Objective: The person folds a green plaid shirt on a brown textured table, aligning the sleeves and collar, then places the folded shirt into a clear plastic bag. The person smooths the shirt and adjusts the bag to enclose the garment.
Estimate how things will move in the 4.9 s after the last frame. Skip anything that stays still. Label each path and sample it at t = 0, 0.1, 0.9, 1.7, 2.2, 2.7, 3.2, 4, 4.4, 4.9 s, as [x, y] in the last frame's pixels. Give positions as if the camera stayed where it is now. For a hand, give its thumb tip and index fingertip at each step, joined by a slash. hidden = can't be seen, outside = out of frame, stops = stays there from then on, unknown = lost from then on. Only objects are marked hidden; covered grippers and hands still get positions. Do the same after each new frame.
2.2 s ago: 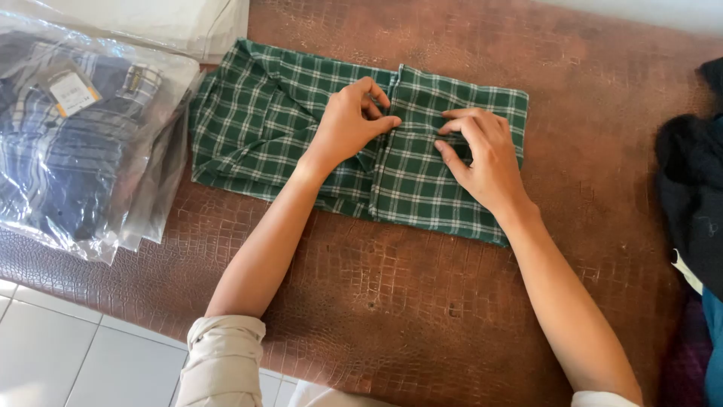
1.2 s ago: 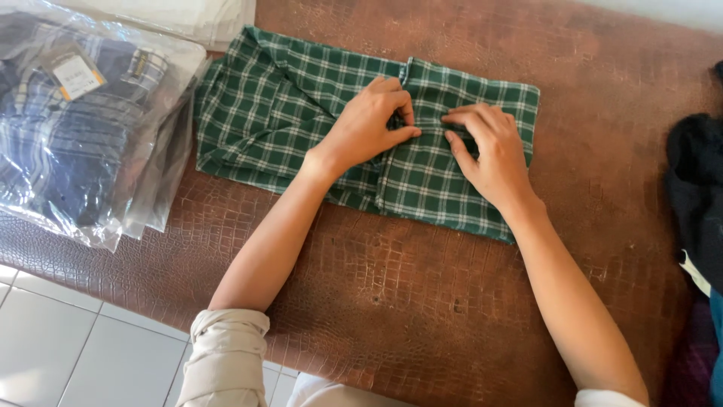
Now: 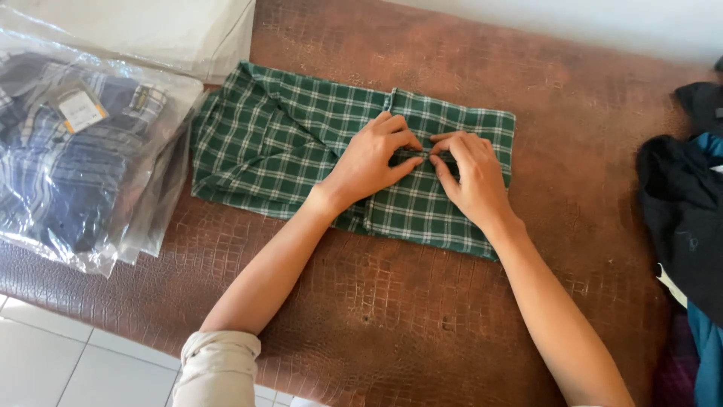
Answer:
left hand: [417, 161]/[413, 153] [418, 158]/[413, 153] [446, 173]/[435, 117] [438, 170]/[420, 100] [473, 184]/[457, 118] [433, 189]/[436, 143] [427, 200]/[434, 152] [444, 144]/[432, 97] [442, 149]/[401, 87] [440, 141]/[426, 86]
right hand: [431, 159]/[433, 155] [432, 155]/[434, 153] [440, 149]/[453, 116] [440, 156]/[444, 121] [436, 159]/[436, 123] [442, 160]/[443, 126] [434, 204]/[449, 153] [443, 130]/[462, 96] [441, 130]/[474, 95] [449, 131]/[461, 95]

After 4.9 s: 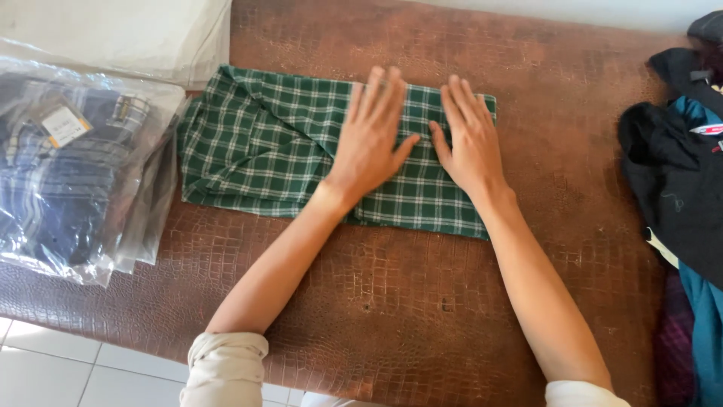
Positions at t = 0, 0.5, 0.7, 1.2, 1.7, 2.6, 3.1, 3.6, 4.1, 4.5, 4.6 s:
left hand: [424, 132]/[405, 78] [429, 141]/[409, 104] [401, 82]/[406, 66] [394, 87]/[386, 85] [399, 87]/[394, 78] [398, 97]/[398, 78] [393, 78]/[381, 66] [395, 81]/[381, 59] [391, 82]/[388, 59] [382, 71]/[380, 60] [384, 72]/[382, 61]
right hand: [432, 122]/[441, 85] [429, 131]/[441, 102] [426, 124]/[433, 98] [417, 89]/[423, 88] [423, 82]/[428, 85] [424, 79]/[428, 85] [416, 72]/[421, 72] [415, 81]/[421, 82] [418, 82]/[424, 87] stops

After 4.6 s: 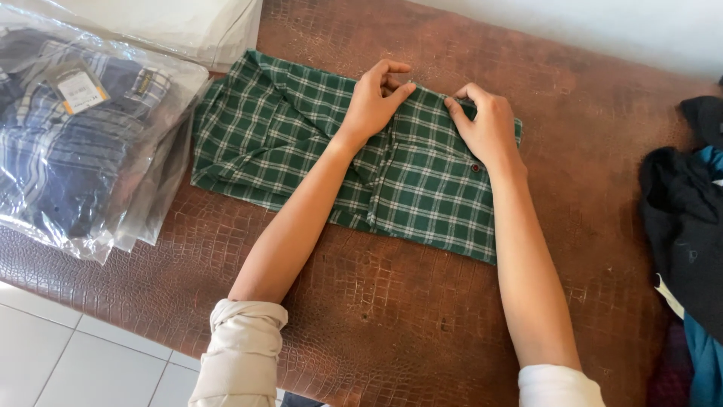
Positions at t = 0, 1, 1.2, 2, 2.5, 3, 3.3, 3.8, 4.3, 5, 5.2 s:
green plaid shirt: [357, 155] [354, 153] [355, 151] [356, 150] [356, 150] [360, 150] [357, 149] [360, 157] [362, 150] [455, 161] [490, 183]
left hand: [412, 84]/[412, 72] [419, 84]/[409, 83] [416, 92]/[409, 85] [452, 117]/[475, 94] [469, 141]/[458, 98] [472, 140]/[458, 97] [455, 143]/[460, 106] [438, 236]/[447, 181] [496, 237]/[496, 243] [594, 252]/[594, 241] [644, 262]/[650, 254]
right hand: [447, 99]/[450, 104] [451, 95]/[459, 103] [453, 93]/[460, 102] [510, 75]/[506, 59] [463, 99]/[471, 75] [469, 99]/[468, 92] [472, 98]/[472, 91] [442, 158]/[450, 119] [512, 128]/[536, 143] [613, 137]/[622, 135] unknown

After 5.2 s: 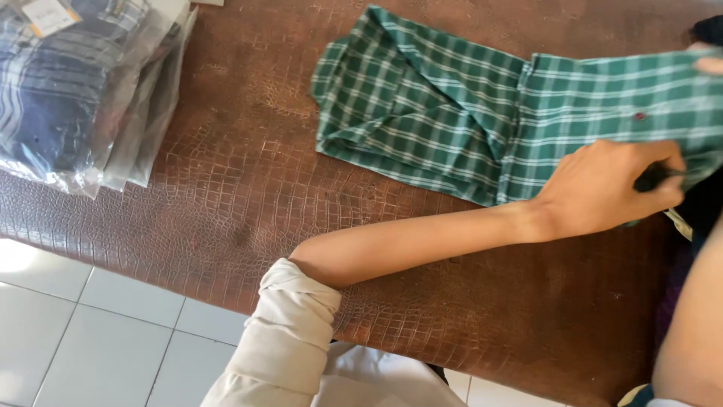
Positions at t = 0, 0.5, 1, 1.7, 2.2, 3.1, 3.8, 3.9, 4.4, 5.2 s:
green plaid shirt: [508, 122] [458, 115] [430, 110] [432, 105] [432, 101] [432, 118] [432, 118] [432, 118] [423, 116] [431, 124]
left hand: [668, 189]/[673, 182] [501, 111]/[509, 107] [346, 131]/[348, 132] [344, 125]/[336, 130] [342, 134]/[328, 114] [422, 119]/[416, 68] [436, 52]/[429, 24] [418, 44]/[407, 20] [384, 31]/[381, 16] [391, 33]/[391, 29]

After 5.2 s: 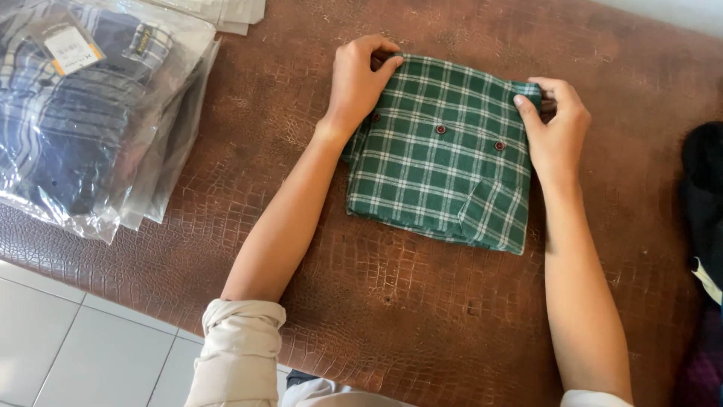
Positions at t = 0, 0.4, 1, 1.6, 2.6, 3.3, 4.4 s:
green plaid shirt: [441, 151] [436, 154] [436, 154] [434, 149] [432, 156] [440, 154] [522, 83]
left hand: [402, 58]/[402, 53] [462, 104]/[477, 68] [463, 125]/[428, 62] [400, 64]/[401, 50] [457, 112]/[434, 66] [400, 121]/[370, 68] [407, 44]/[396, 10]
right hand: [521, 97]/[529, 83] [498, 103]/[506, 67] [466, 123]/[508, 85] [469, 123]/[504, 87] [466, 123]/[495, 86] [521, 117]/[537, 122] [579, 102]/[661, 41]

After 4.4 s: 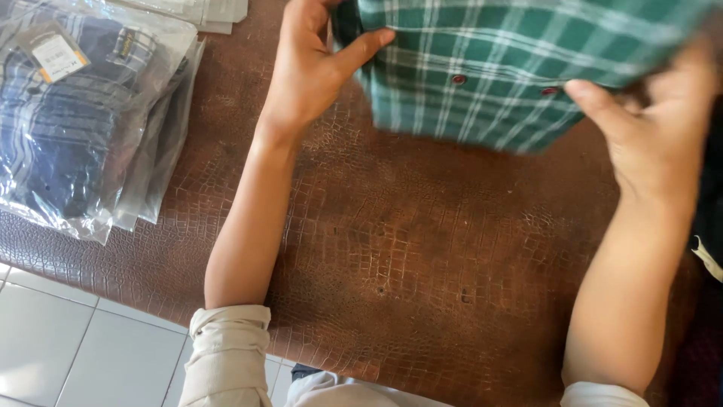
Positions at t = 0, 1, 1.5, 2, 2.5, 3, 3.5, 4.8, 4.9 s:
green plaid shirt: [508, 62] [461, 124] [456, 142] [467, 151] [464, 150] [466, 148] [461, 144] stops
left hand: [392, 29]/outside [386, 74]/[365, 104] [394, 77]/[387, 60] [398, 69]/[394, 75] [407, 83]/[387, 73] [440, 110]/[448, 115] [452, 155]/[451, 162] [467, 193]/[457, 148] [469, 194]/[455, 154]
right hand: [570, 80]/[649, 11] [522, 106]/[540, 93] [569, 93]/[578, 85] [539, 90]/[541, 84] [544, 88]/[553, 93] [532, 90]/[527, 76] [462, 122]/[472, 120] [471, 134]/[469, 115] [471, 130]/[480, 120]

